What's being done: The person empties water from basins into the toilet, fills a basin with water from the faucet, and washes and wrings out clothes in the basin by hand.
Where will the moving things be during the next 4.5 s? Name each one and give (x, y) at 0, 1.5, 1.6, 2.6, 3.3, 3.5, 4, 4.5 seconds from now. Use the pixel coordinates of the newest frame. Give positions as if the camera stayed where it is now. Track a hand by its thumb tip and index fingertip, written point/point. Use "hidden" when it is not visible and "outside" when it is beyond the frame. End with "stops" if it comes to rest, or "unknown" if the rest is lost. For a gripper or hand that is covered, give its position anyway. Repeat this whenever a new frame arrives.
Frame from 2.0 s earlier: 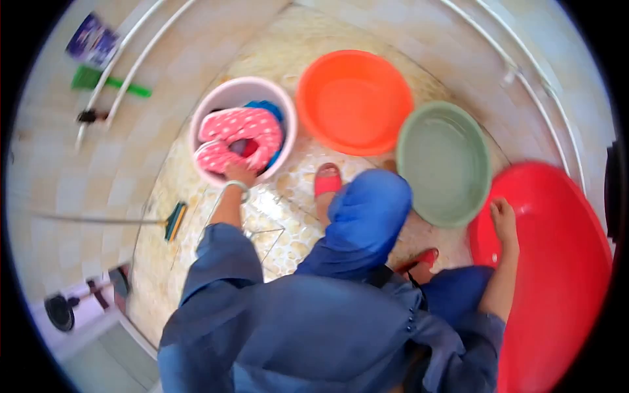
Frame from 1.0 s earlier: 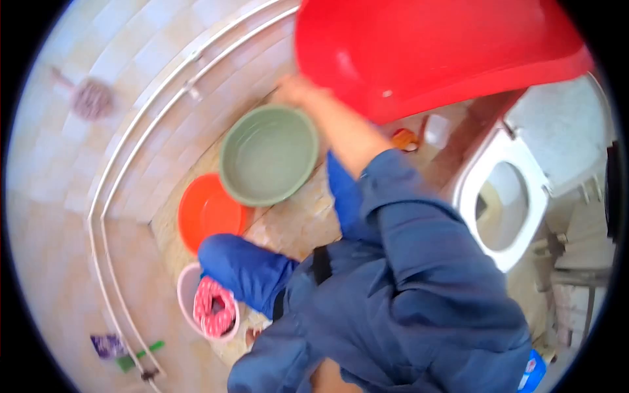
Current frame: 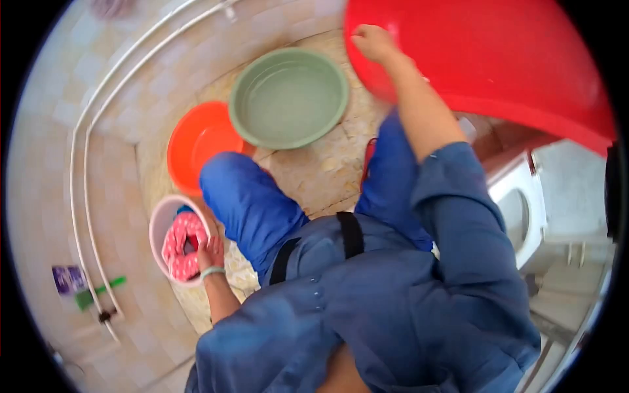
green plastic basin: (289, 98) (289, 98) (289, 98) (289, 98) (296, 98) (300, 99) (326, 84) (386, 73)

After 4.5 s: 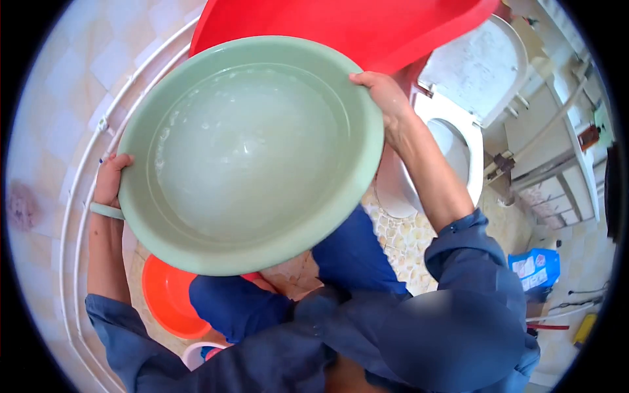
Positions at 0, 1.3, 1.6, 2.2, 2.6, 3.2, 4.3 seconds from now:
green plastic basin: (250, 155) (438, 204) (438, 192) (437, 184) (436, 172) (442, 162) (459, 160)
left hand: (132, 157)/(140, 154) (368, 69)/(367, 72) (369, 44)/(364, 48) (368, 23)/(364, 36) (368, 7)/(369, 16) outside/(389, 4) outside
right hand: (353, 75)/(343, 81) (494, 195)/(480, 194) (495, 193)/(481, 191) (495, 190)/(480, 188) (496, 190)/(481, 188) (495, 195)/(479, 190) (487, 213)/(471, 204)

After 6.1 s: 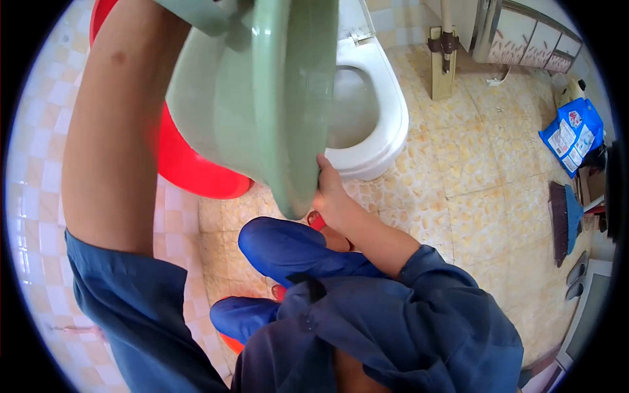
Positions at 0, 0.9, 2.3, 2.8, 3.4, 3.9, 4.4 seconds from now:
green plastic basin: (260, 93) (158, 159) hidden hidden (205, 270) (193, 266) (200, 279)
left hand: outside (78, 201)/(70, 180) unknown
right hand: (317, 155)/(297, 152) (278, 131)/(273, 128) unknown

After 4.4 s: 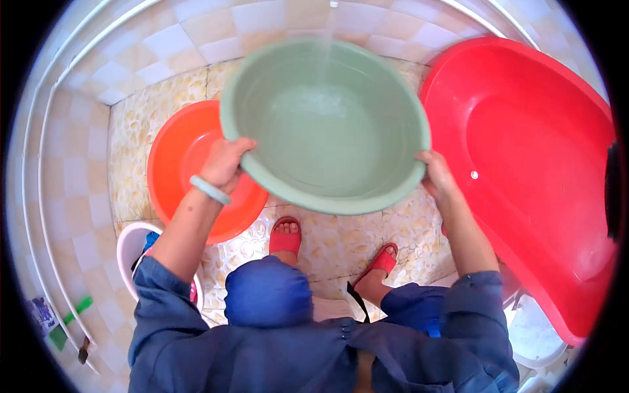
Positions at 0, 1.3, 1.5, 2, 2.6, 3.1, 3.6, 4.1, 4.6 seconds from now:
green plastic basin: (325, 126) (279, 95) (295, 102) (344, 144) (304, 127) (258, 117) (197, 107) (167, 157) (353, 133)
left hand: (252, 142)/(259, 141) (219, 160)/(223, 148) (227, 162)/(233, 150) (250, 194)/(257, 182) (200, 188)/(205, 175) (219, 191)/(231, 182) (233, 180)/(241, 173) (231, 171)/(236, 165) (249, 191)/(248, 180)
right hand: (417, 153)/(409, 151) outside outside (410, 193)/(409, 184) (412, 163)/(412, 143) (141, 146)/(160, 105) (101, 276)/(87, 253) (161, 303)/(136, 289) (459, 234)/(470, 199)

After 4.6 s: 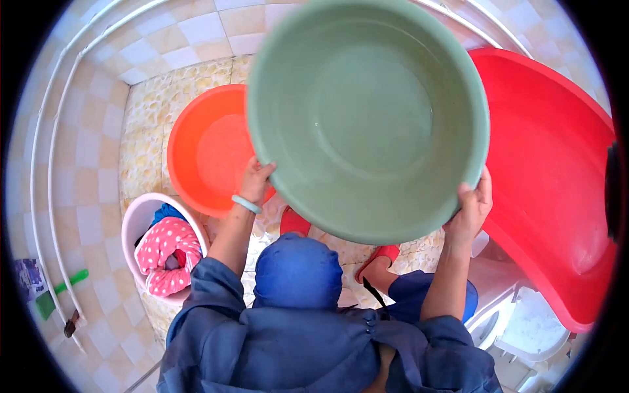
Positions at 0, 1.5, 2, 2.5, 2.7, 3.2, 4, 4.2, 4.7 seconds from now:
green plastic basin: (368, 120) (349, 99) (354, 98) stops
orange plastic basin: (221, 149) (221, 149) (221, 149) (221, 149) (221, 149) (221, 149) (227, 146) (218, 141) (202, 93)
left hand: (273, 163)/(271, 155) (284, 80)/(271, 70) outside outside outside (242, 166)/(226, 152) (217, 193)/(220, 189) (195, 187)/(197, 182) (170, 181)/(173, 170)
right hand: (463, 181)/(469, 155) (441, 210)/(437, 191) (450, 205)/(449, 185) (457, 200)/(455, 181) (455, 200)/(453, 181) (441, 210)/(439, 193) (423, 204)/(422, 189) (421, 202)/(418, 187) (416, 209)/(412, 191)

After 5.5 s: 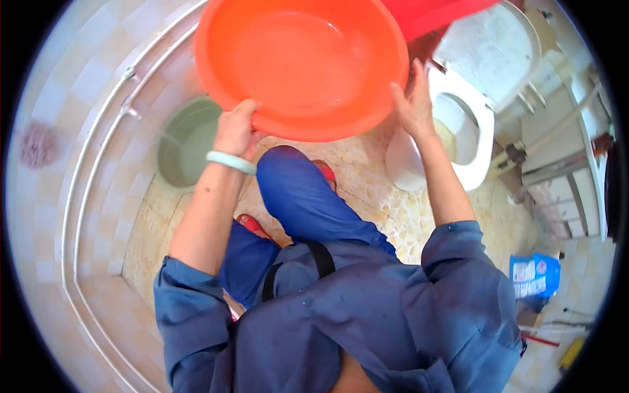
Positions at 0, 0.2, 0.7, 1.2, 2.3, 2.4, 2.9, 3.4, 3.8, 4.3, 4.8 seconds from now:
orange plastic basin: (302, 57) (372, 76) (404, 83) (417, 87) (478, 113) (493, 117) (494, 164) (472, 113) (454, 92) (458, 95) (488, 78)
left hand: (257, 100)/(263, 96) (336, 106)/(339, 103) (369, 103)/(372, 100) (391, 105)/(390, 103) (435, 84)/(435, 81) (452, 88)/(451, 82) (454, 106)/(449, 110) (475, 45)/(456, 48) (494, 32)/(482, 31) (557, 88)/(554, 81) (565, 153)/(581, 145)
right hand: (397, 81)/(414, 62) (412, 104)/(408, 92) (385, 129)/(382, 131) (462, 145)/(461, 139) (533, 172)/(533, 164) (546, 173)/(545, 166) (560, 208)/(555, 200) (512, 183)/(505, 172) (476, 170)/(466, 161) (445, 140)/(439, 130) (447, 122)/(439, 111)

